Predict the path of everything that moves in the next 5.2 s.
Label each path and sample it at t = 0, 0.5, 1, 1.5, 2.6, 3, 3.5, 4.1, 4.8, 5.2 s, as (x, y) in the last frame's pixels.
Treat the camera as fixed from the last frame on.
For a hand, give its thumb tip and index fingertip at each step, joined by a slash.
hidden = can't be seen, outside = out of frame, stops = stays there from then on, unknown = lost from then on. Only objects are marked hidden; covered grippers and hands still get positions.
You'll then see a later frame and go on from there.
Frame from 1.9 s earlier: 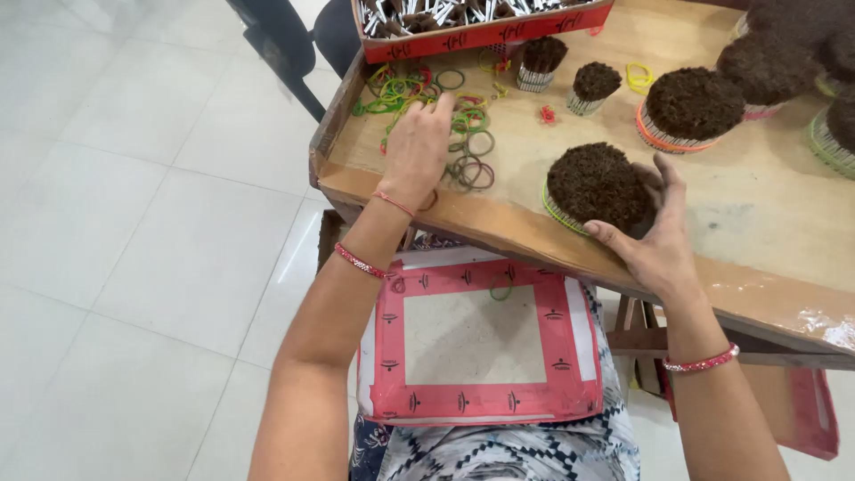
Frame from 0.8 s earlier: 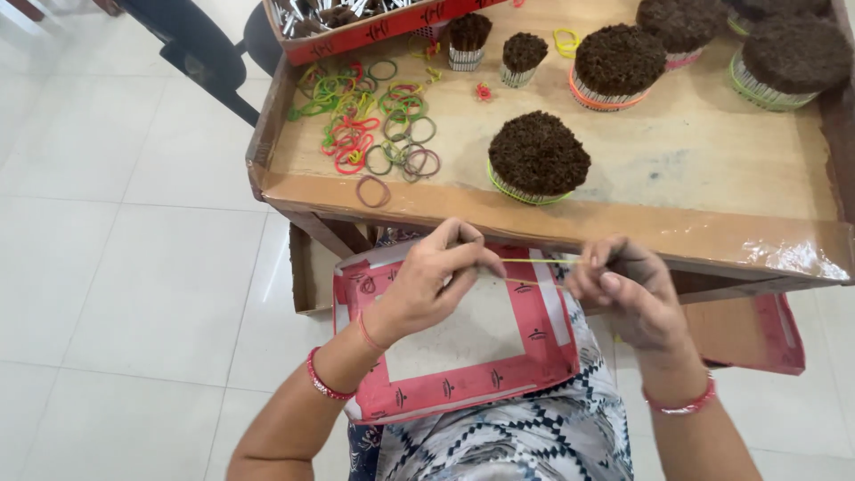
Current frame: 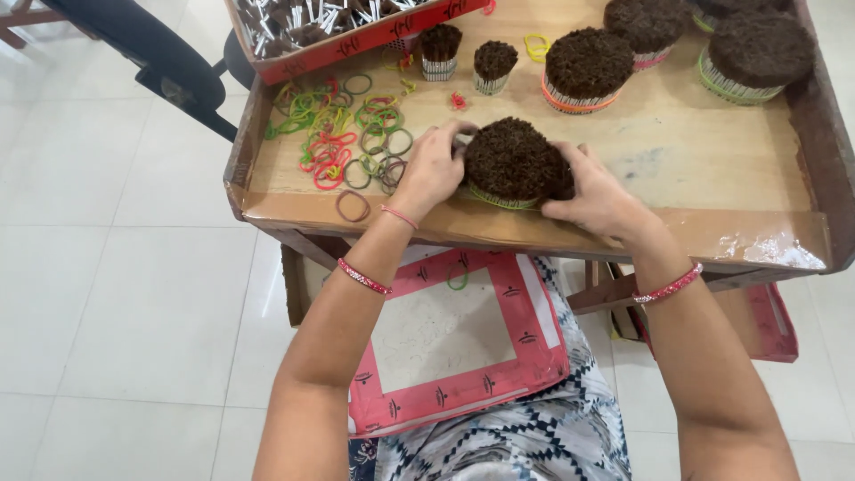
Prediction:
large round bundle of brown sticks with green bands: (514, 163) (526, 174) (520, 165) (511, 158) (522, 154) (543, 127) (530, 150) (553, 244) (504, 340) (507, 340)
left hand: (458, 148)/(472, 130) (507, 215)/(485, 127) (490, 202)/(491, 97) (482, 205)/(487, 117) (474, 185)/(478, 107) (443, 154)/(436, 117) (443, 152)/(434, 117) (508, 293)/(465, 191) (506, 398)/(469, 290) (515, 392)/(471, 296)
right hand: (548, 210)/(552, 143) (541, 232)/(556, 115) (509, 229)/(566, 117) (494, 211)/(556, 108) (500, 199)/(573, 88) (506, 167)/(582, 60) (509, 188)/(556, 96) (586, 245)/(548, 192) (573, 307)/(513, 285) (570, 306)/(513, 288)

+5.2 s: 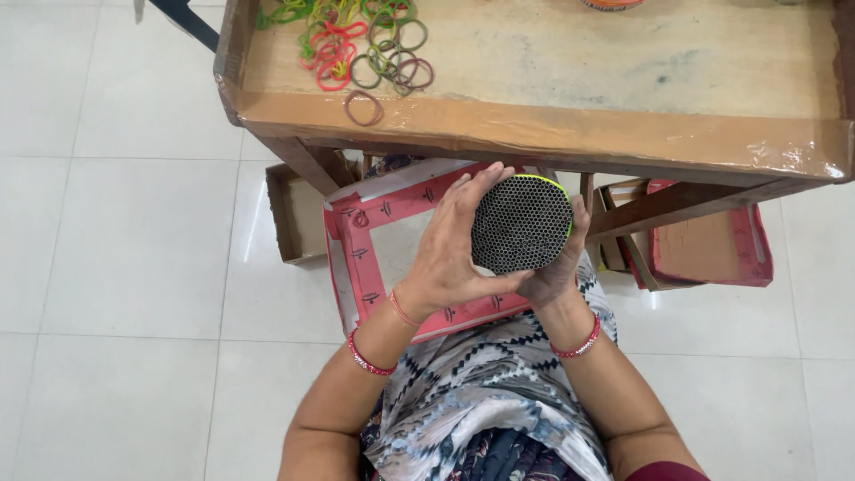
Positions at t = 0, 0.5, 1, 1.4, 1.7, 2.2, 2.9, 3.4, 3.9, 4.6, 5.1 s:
large round bundle of brown sticks with green bands: (521, 226) (521, 227) (520, 224) (524, 212) (522, 214) (529, 224) (498, 240) (490, 246) (487, 252) (483, 257) (478, 262)
left hand: (529, 278)/(490, 169) (533, 278)/(491, 166) (528, 278)/(494, 166) (512, 289)/(508, 163) (526, 276)/(480, 152) (530, 285)/(460, 187) (504, 294)/(449, 195) (497, 297)/(449, 204) (491, 309)/(459, 201) (485, 308)/(470, 205) (481, 309)/(478, 215)
right hand: (583, 197)/(522, 185) (581, 200)/(522, 186) (578, 199)/(520, 182) (590, 196)/(526, 169) (588, 230)/(531, 155) (600, 217)/(526, 162) (572, 215)/(489, 191) (552, 219)/(490, 210) (542, 220)/(481, 214) (529, 217)/(472, 213) (517, 217)/(466, 217)

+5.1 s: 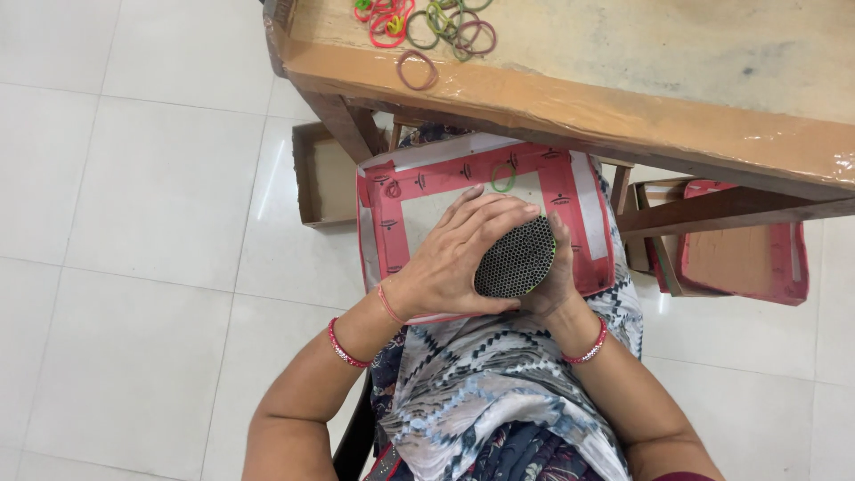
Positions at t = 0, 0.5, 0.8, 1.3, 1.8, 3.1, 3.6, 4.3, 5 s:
left hand: (516, 306)/(530, 209) (520, 309)/(535, 209) (515, 310)/(498, 202) (517, 299)/(478, 209) (518, 298)/(486, 209) (524, 302)/(484, 210) (527, 303)/(502, 206) (525, 305)/(514, 209) (522, 306)/(509, 197)
right hand: (560, 213)/(504, 207) (559, 211)/(502, 204) (578, 208)/(508, 205) (578, 208)/(492, 205) (568, 218)/(506, 212) (590, 215)/(503, 200) (581, 219)/(516, 211) (579, 220)/(506, 212) (570, 224)/(509, 210)

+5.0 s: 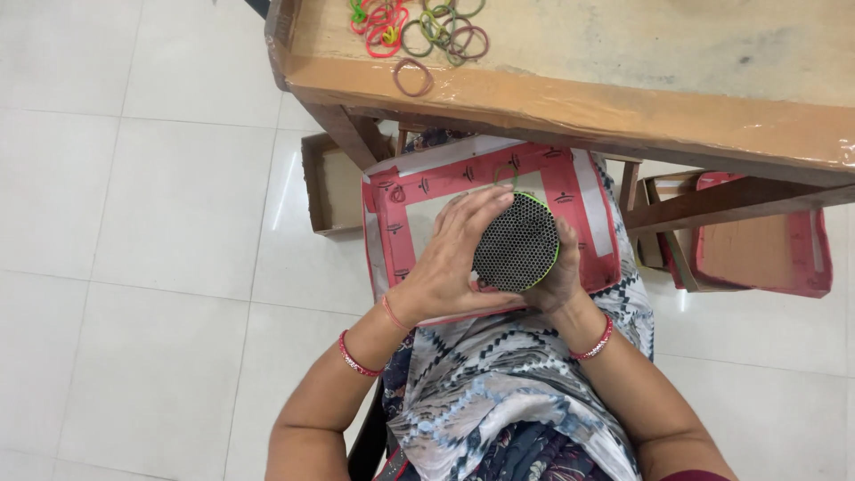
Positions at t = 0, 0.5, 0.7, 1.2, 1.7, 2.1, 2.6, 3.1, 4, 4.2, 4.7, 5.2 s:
left hand: (519, 299)/(499, 191) (510, 301)/(501, 203) (516, 305)/(498, 201) (517, 311)/(503, 205) (521, 302)/(491, 201) (515, 309)/(498, 207) (516, 311)/(505, 207) (506, 304)/(484, 206) (510, 303)/(470, 208) (510, 298)/(473, 212) (510, 309)/(487, 203) (503, 309)/(495, 209)
right hand: (567, 217)/(506, 207) (557, 214)/(495, 210) (555, 216)/(500, 209) (552, 216)/(502, 216) (559, 218)/(504, 214) (556, 223)/(500, 216) (551, 220)/(495, 216) (563, 212)/(494, 214) (577, 214)/(494, 205) (574, 210)/(485, 203) (570, 219)/(504, 210) (562, 221)/(496, 216)

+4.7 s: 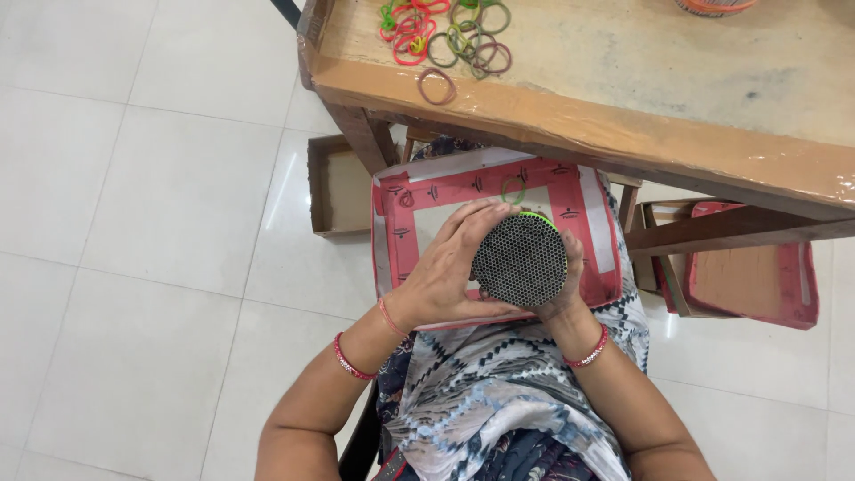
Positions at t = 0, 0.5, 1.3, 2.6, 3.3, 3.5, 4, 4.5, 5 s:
large round bundle of brown sticks with green bands: (520, 261) (515, 263) (531, 253) (549, 248) (527, 253) (519, 249) (515, 257) (504, 258) (500, 265)
left hand: (515, 312)/(501, 206) (508, 312)/(508, 212) (522, 308)/(489, 206) (532, 293)/(477, 194) (517, 305)/(491, 205) (513, 306)/(483, 199) (509, 315)/(487, 213) (506, 312)/(494, 209) (505, 316)/(506, 212)
right hand: (575, 229)/(510, 217) (567, 231)/(503, 223) (595, 225)/(508, 197) (617, 233)/(537, 186) (590, 231)/(517, 198) (578, 216)/(510, 202) (569, 221)/(503, 213) (550, 222)/(491, 218) (540, 221)/(486, 215)

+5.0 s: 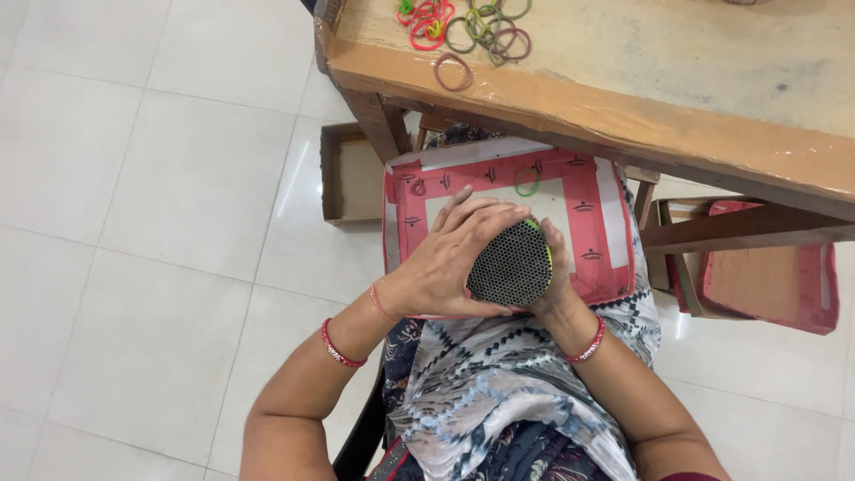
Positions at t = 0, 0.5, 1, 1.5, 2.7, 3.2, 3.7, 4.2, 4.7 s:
large round bundle of brown sticks with green bands: (510, 263) (512, 269) (519, 257) (608, 188) outside outside (642, 152) (572, 253) (584, 326)
yellow rubber band: hidden hidden hidden hidden hidden hidden (593, 51) (540, 196) (504, 293)
green rubber band: hidden hidden hidden hidden hidden hidden (604, 53) (564, 146) (535, 212)
left hand: (514, 315)/(518, 209) (516, 315)/(531, 222) (507, 305)/(506, 213) (512, 281)/(481, 180) (461, 158)/(459, 118) outside (565, 63)/(582, 12) (524, 208)/(529, 183) (470, 283)/(471, 301)
right hand: (553, 219)/(497, 211) (550, 220)/(505, 213) (569, 217)/(501, 211) (639, 202)/(595, 119) (635, 46)/outside (648, 41)/outside (736, 146)/(647, 87) (652, 236)/(548, 198) (645, 308)/(546, 284)

